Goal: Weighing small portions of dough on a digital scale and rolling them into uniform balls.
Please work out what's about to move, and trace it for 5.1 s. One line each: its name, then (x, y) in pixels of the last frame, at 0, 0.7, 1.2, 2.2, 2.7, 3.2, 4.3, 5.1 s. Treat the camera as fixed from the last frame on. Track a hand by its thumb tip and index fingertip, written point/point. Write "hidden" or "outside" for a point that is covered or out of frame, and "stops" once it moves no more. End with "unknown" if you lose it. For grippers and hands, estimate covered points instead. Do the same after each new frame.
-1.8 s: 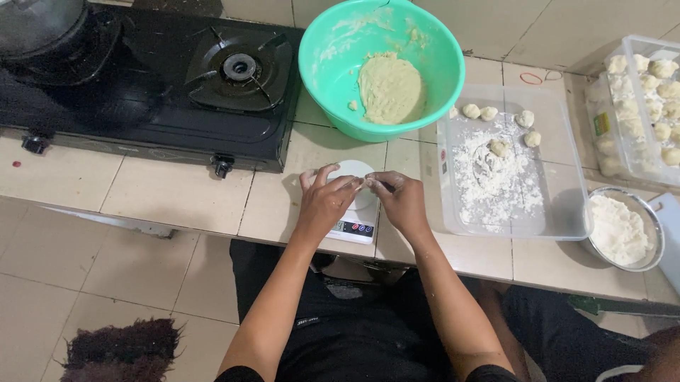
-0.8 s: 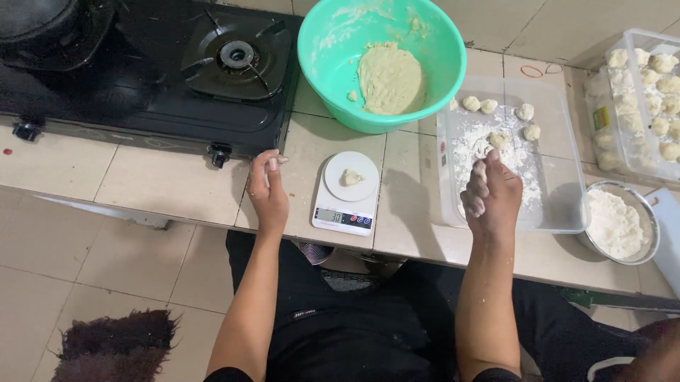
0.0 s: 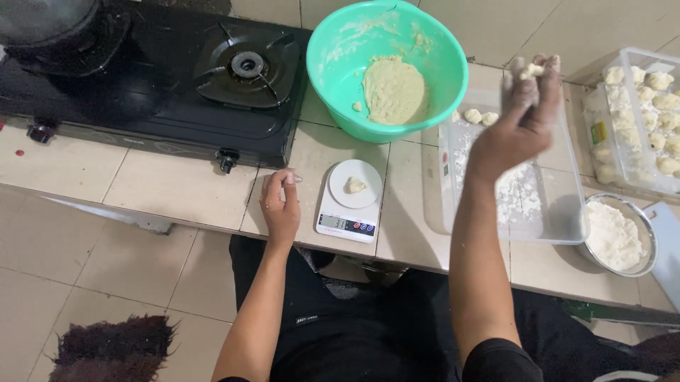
small dough ball: (355, 185) (355, 185) (355, 185) (355, 185) (355, 185) (421, 187) (492, 143) (523, 119)
left hand: (288, 178)/(295, 174) (308, 177)/(314, 174) (304, 175)/(310, 174) (302, 176)/(309, 175) (312, 177)/(315, 173) (306, 172)/(310, 172) (344, 92)/(348, 97) (362, 91)/(353, 91)
right hand: (527, 84)/(552, 67) (434, 73)/(449, 81) (509, 46)/(485, 52) (430, 47)/(462, 49) (375, 156)/(370, 150) (438, 174)/(418, 169) (483, 147)/(485, 139) (515, 124)/(524, 111)

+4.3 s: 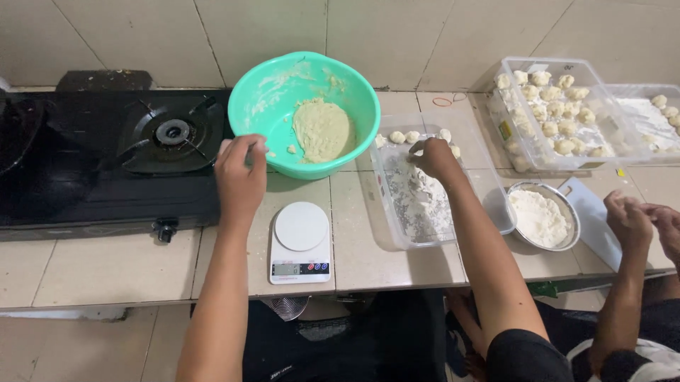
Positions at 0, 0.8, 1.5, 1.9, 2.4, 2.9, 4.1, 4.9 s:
small dough ball: (418, 155) (439, 128) (427, 136) stops
small dough ball: hidden hidden hidden hidden hidden hidden (327, 110) (277, 140)
left hand: (260, 140)/(266, 144) (286, 134)/(280, 135) (286, 130)/(279, 131) (286, 129)/(280, 131) (276, 132)/(272, 128) (280, 132)/(275, 137) (334, 133)/(326, 133) (266, 104)/(276, 105)
right hand: (411, 160)/(412, 152) (434, 134)/(438, 122) (427, 155)/(430, 144) (419, 131)/(429, 128) (281, 154)/(277, 148) (321, 163)/(323, 165) (328, 103)/(333, 100) (322, 165)/(313, 141)

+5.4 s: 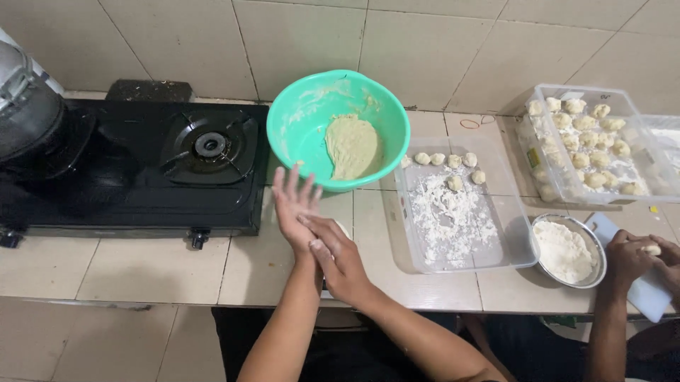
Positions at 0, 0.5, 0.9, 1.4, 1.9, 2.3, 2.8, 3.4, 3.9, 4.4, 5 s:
small dough ball: hidden hidden hidden (322, 245) (322, 245) (322, 245) (323, 246) (339, 241) (329, 241) (326, 238) (321, 246)
left hand: (272, 190)/(278, 167) (273, 221)/(281, 222) (298, 232)/(304, 229) (287, 238)/(292, 234) (250, 249)/(258, 246) (269, 247)/(277, 242) (295, 240)/(297, 230) (333, 246)/(339, 233) (332, 248)/(336, 236) (327, 241)/(316, 230) (287, 230)/(293, 226)
right hand: (315, 241)/(298, 219) (329, 232)/(336, 237) (334, 263)/(318, 239) (350, 228)/(348, 221) (378, 245)/(377, 242) (359, 256)/(361, 249) (325, 249)/(330, 235) (339, 239)/(342, 234) (359, 236)/(355, 231) (364, 244)/(363, 243) (370, 244)/(371, 238)

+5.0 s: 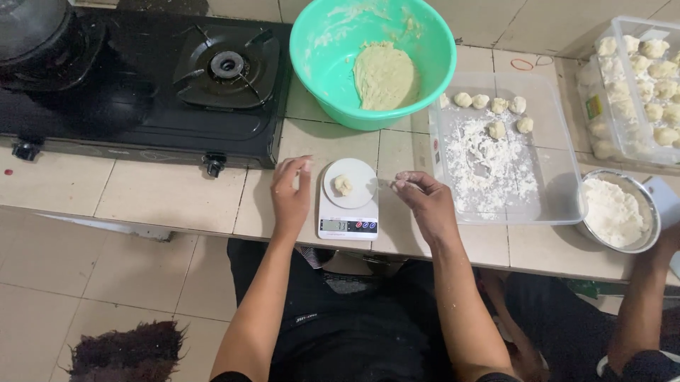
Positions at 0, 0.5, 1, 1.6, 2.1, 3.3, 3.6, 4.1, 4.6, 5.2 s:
small dough ball: (343, 185) (343, 185) (342, 185) (358, 183) (352, 187) (347, 182) stops
pinched scrap of dough: (398, 185) (407, 189) hidden hidden (379, 182) (408, 182) (421, 175) (428, 173) (454, 139) (401, 34)
left hand: (308, 163)/(314, 160) (295, 171)/(301, 169) (329, 194)/(338, 179) (350, 190)/(354, 183) (350, 190)/(353, 183) (319, 166)/(320, 169) (288, 169)/(291, 170) (281, 167)/(285, 171) (288, 174)/(292, 179) (292, 179)/(295, 179)
right hand: (397, 186)/(398, 180) (411, 180)/(411, 175) (342, 205)/(345, 183) (359, 183)/(360, 179) (384, 176)/(382, 170) (416, 178)/(411, 173) (430, 183)/(425, 170) (425, 185)/(431, 167) (454, 138)/(458, 131) (391, 37)/(407, 29)

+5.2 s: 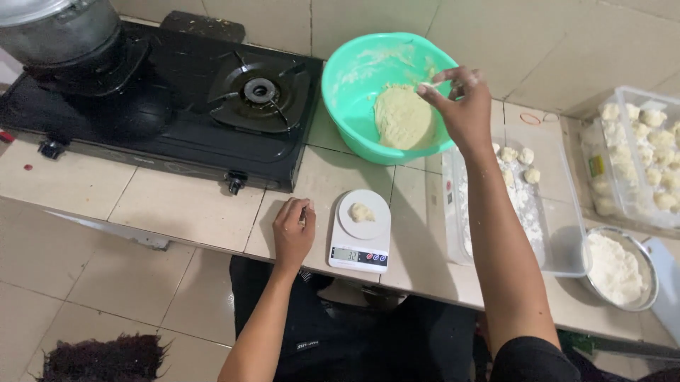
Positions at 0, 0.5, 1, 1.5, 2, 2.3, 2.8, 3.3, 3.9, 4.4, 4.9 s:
pinched scrap of dough: hidden hidden hidden hidden hidden hidden (401, 210) (421, 226) (425, 217) (445, 213) (430, 163)
left hand: (309, 206)/(311, 206) (308, 205)/(310, 206) (306, 204)/(309, 208) (308, 205)/(310, 208) (362, 223)/(366, 214) (366, 218)/(368, 215) (364, 217)/(367, 215) (367, 209)/(368, 206) (315, 190)/(319, 186) (302, 193)/(305, 193) (303, 192)/(307, 194)
right hand: (419, 88)/(434, 83) (446, 67)/(438, 85) (384, 111)/(391, 108) (399, 140)/(391, 131) (370, 219)/(372, 213) (377, 216)/(378, 213) (398, 211)/(395, 209) (426, 212)/(409, 214) (432, 214)/(418, 211) (449, 214)/(441, 212) (446, 172)/(440, 176)

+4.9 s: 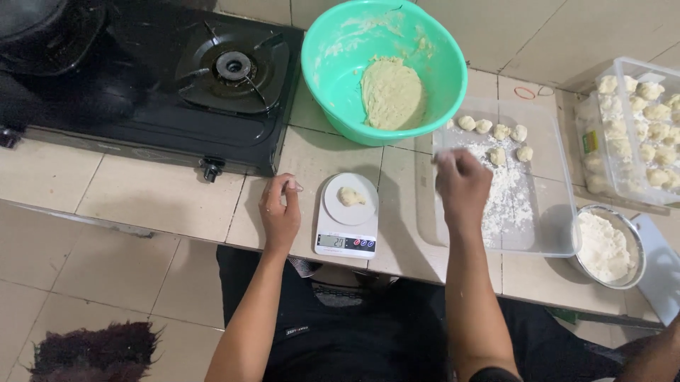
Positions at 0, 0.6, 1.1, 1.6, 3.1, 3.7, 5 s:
small dough ball: (351, 197) (351, 197) (351, 197) (350, 195) (497, 133) (518, 133) hidden
pinched scrap of dough: (423, 146) (404, 79) hidden hidden hidden hidden hidden
right hand: (440, 156)/(434, 161) (412, 74)/(418, 64) (414, 78)/(419, 74) (347, 202)/(345, 189) (493, 142)/(497, 129) (510, 145)/(522, 129) (360, 112)/(357, 107)

